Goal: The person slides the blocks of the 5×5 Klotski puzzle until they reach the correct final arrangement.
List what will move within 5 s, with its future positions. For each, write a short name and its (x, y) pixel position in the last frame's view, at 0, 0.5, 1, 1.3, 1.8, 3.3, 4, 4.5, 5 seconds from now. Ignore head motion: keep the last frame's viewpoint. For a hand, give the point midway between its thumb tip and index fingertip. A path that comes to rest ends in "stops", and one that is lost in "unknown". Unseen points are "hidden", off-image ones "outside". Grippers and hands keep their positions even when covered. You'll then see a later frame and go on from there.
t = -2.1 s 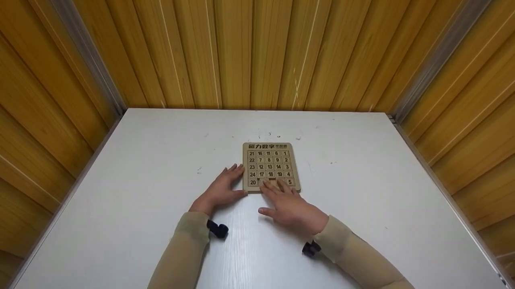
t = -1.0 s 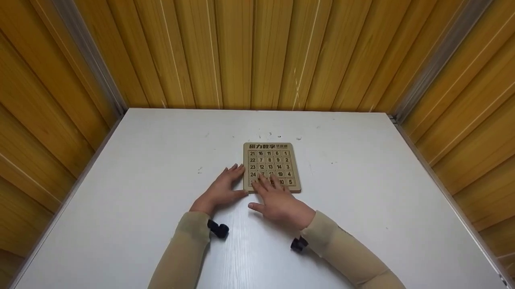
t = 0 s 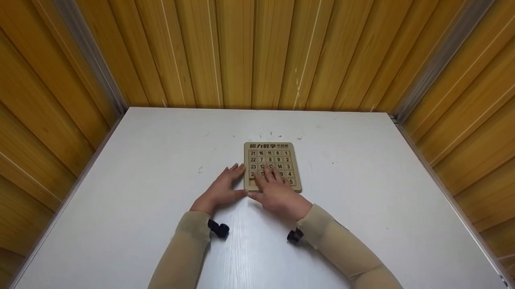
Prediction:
right hand: (255, 184) (256, 188) (256, 185) (256, 178) (256, 178) (256, 174) (256, 163) unknown

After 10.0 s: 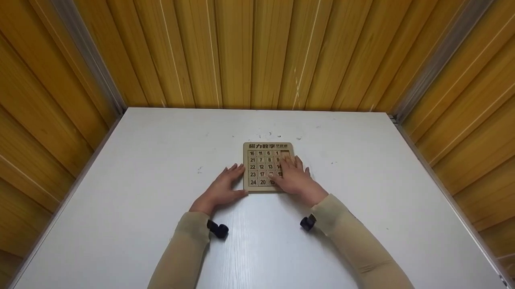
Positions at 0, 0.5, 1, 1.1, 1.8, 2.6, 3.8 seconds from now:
right hand: (279, 167) (281, 167) (281, 164) (282, 167) (283, 172) (285, 185) (288, 195)

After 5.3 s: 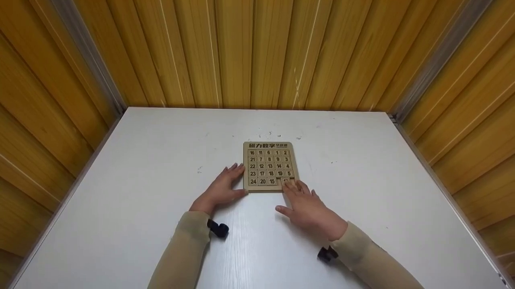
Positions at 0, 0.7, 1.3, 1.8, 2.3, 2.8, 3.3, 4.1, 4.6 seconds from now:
right hand: (284, 198) (267, 196) (273, 196) (258, 198) unknown

